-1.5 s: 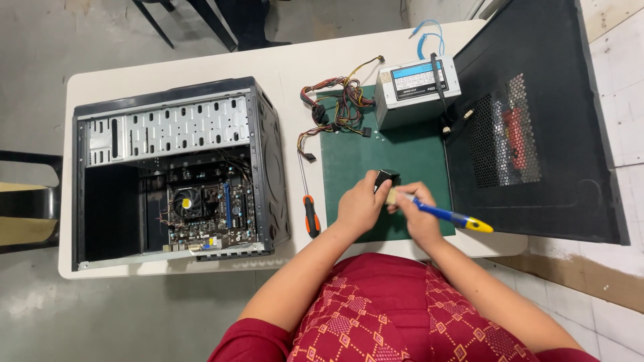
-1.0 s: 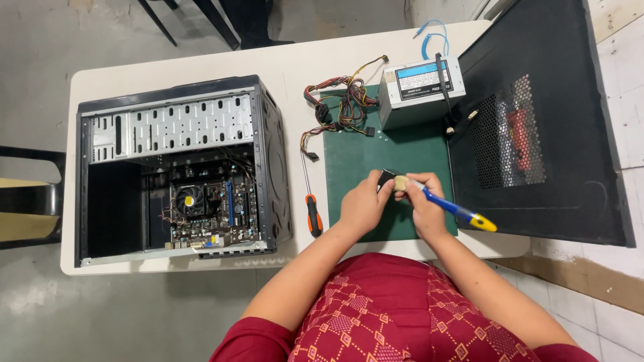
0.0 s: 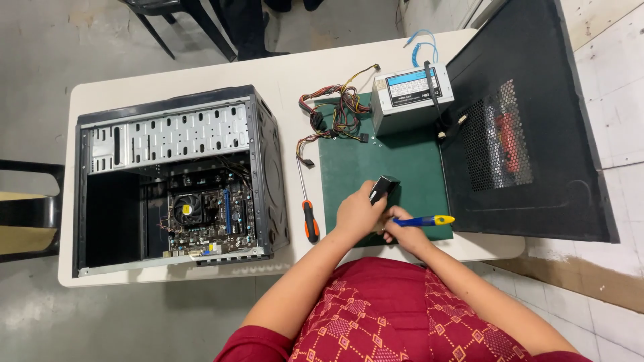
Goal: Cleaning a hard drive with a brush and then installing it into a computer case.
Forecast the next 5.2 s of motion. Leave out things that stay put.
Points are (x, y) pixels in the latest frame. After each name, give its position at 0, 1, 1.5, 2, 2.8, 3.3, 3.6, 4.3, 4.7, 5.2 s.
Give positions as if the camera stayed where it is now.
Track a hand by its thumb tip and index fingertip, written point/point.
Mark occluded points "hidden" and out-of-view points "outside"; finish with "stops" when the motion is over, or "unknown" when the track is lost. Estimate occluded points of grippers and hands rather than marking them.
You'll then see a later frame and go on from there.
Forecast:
hard drive: (380, 191) (405, 220) (392, 219) (360, 206) (359, 208) (362, 206) (370, 218) (361, 210) (364, 214) (360, 218)
blue and yellow paintbrush: (416, 221) (432, 206) (438, 216) (435, 218) (428, 226) (429, 238) (431, 222) (428, 244) (426, 239) (431, 224)
left hand: (386, 197)/(378, 189) (402, 233)/(395, 213) (393, 228)/(354, 155) (346, 189)/(349, 158) (335, 171)/(369, 162) (346, 170)/(374, 174) (356, 179)/(382, 188) (340, 170)/(378, 170) (344, 175)/(387, 185) (354, 183)/(383, 204)
right hand: (383, 223)/(380, 218) (397, 203)/(384, 208) (398, 206)/(397, 197) (403, 193)/(399, 183) (381, 234)/(372, 234) (381, 243)/(370, 247) (383, 213)/(374, 207) (382, 249)/(372, 251) (379, 229)/(368, 223) (391, 207)/(393, 191)

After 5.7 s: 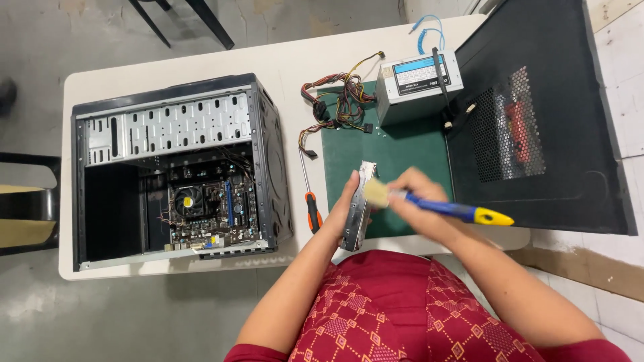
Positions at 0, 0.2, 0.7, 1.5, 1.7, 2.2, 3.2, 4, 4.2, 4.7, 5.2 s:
hard drive: (358, 207) (360, 204) (354, 209) (362, 216) (363, 208) (369, 206) (379, 213) (379, 213) (371, 208) (366, 203) (372, 208)
blue and yellow paintbrush: (438, 206) (406, 236) (420, 225) (423, 226) (416, 241) (414, 212) (437, 179) (429, 209) (431, 203) (438, 198) (428, 204)
left hand: (356, 173)/(370, 188) (350, 170)/(362, 169) (349, 173)/(355, 179) (363, 182)/(369, 185) (362, 175)/(367, 180) (359, 166)/(348, 174) (340, 178)/(394, 178) (363, 185)/(394, 199) (355, 175)/(385, 191) (354, 172)/(386, 187) (356, 178)/(390, 191)
right hand: (389, 196)/(391, 187) (368, 243)/(364, 240) (376, 235)/(373, 230) (380, 218)/(378, 209) (372, 243)/(371, 236) (381, 194)/(384, 182) (409, 171)/(401, 166) (395, 203)/(386, 194) (408, 195)/(397, 186) (411, 189)/(403, 182) (398, 197)/(388, 188)

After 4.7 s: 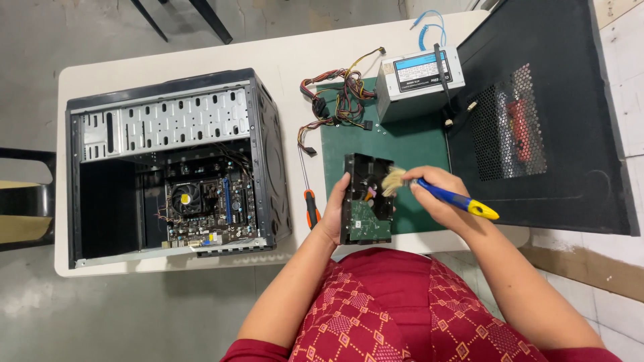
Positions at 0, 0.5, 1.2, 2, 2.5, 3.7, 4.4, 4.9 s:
hard drive: (367, 199) (373, 204) (353, 180) (338, 173) (330, 171) (345, 175) (364, 188) (372, 194)
blue and yellow paintbrush: (440, 194) (430, 201) (418, 241) (423, 238) (416, 236) (420, 213) (429, 205) (444, 185)
left hand: (355, 168)/(387, 183) (356, 174)/(391, 187) (334, 160)/(365, 171) (313, 154)/(349, 159) (302, 153)/(335, 157) (318, 155)/(351, 162) (349, 165)/(374, 175) (360, 171)/(381, 189)
right hand: (413, 185)/(404, 178) (400, 193)/(390, 185) (387, 231)/(375, 215) (394, 225)/(388, 213) (394, 227)/(383, 215) (402, 212)/(395, 200) (400, 199)/(393, 186) (411, 179)/(403, 168)

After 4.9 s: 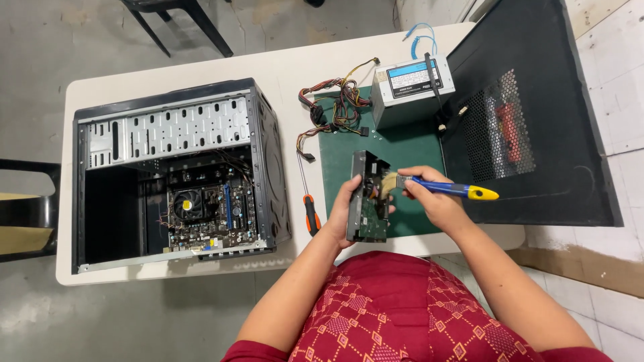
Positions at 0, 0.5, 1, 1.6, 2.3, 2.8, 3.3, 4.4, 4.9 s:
hard drive: (369, 198) (372, 202) (358, 187) (371, 202) (370, 198) (363, 195) (372, 205) (360, 191) (360, 193)
blue and yellow paintbrush: (439, 187) (438, 197) (431, 206) (436, 196) (436, 185) (434, 187) (430, 188) (426, 209) (428, 199)
left hand: (357, 175)/(378, 192) (363, 177)/(391, 191) (345, 165)/(371, 179) (367, 177)/(392, 190) (362, 175)/(384, 191) (355, 170)/(376, 188) (361, 180)/(389, 196) (347, 171)/(373, 183) (352, 175)/(374, 186)
right hand: (406, 183)/(399, 172) (397, 191)/(389, 180) (401, 208)/(390, 200) (394, 190)/(388, 178) (402, 178)/(396, 168) (406, 184)/(399, 176) (398, 180)/(391, 171) (389, 208)/(381, 201) (396, 200)/(388, 192)

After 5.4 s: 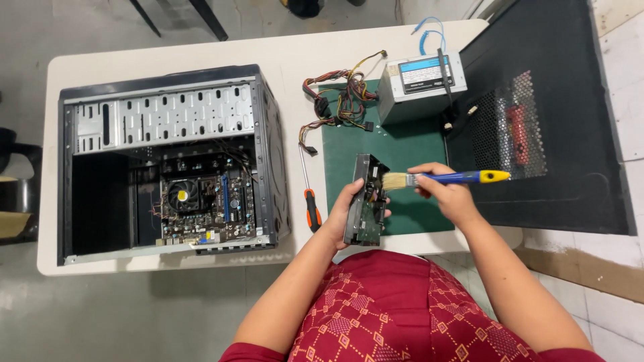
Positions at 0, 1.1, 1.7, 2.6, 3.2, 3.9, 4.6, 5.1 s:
hard drive: (367, 200) (189, 223) (123, 215) (128, 210) (134, 211) (136, 211) (146, 211) (154, 200)
blue and yellow paintbrush: (446, 178) (373, 199) stops
left hand: (361, 179)/(379, 196) (156, 206)/(214, 202) (85, 202)/(148, 195) (95, 195)/(153, 191) (99, 195)/(162, 192) (104, 195)/(160, 192) (115, 188)/(171, 189) (131, 170)/(177, 181)
right hand: (417, 177)/(411, 171) (372, 169)/(362, 152) (227, 175)/(233, 164) (233, 152)/(242, 154) (241, 150)/(266, 149) (240, 149)/(258, 148) (248, 141)/(263, 143) (237, 149)/(246, 149)

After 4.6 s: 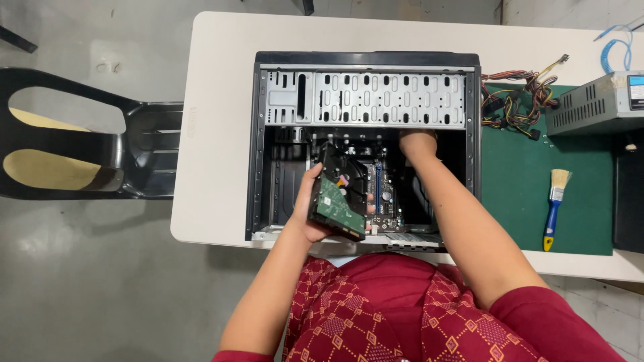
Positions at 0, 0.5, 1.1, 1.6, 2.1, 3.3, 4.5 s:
hard drive: (340, 192) (344, 181) (345, 183) (345, 182) (347, 183) (350, 184) (438, 181)
left hand: (322, 165)/(361, 173) (334, 148)/(363, 165) (335, 147)/(363, 168) (335, 147)/(362, 168) (337, 147)/(359, 166) (344, 148)/(361, 169) (446, 160)/(429, 167)
right hand: (403, 130)/(410, 134) (404, 138)/(405, 139) (389, 167)/(388, 159) (379, 166)/(383, 164) (380, 142)/(383, 141) (370, 138)/(375, 135) (431, 205)/(441, 164)

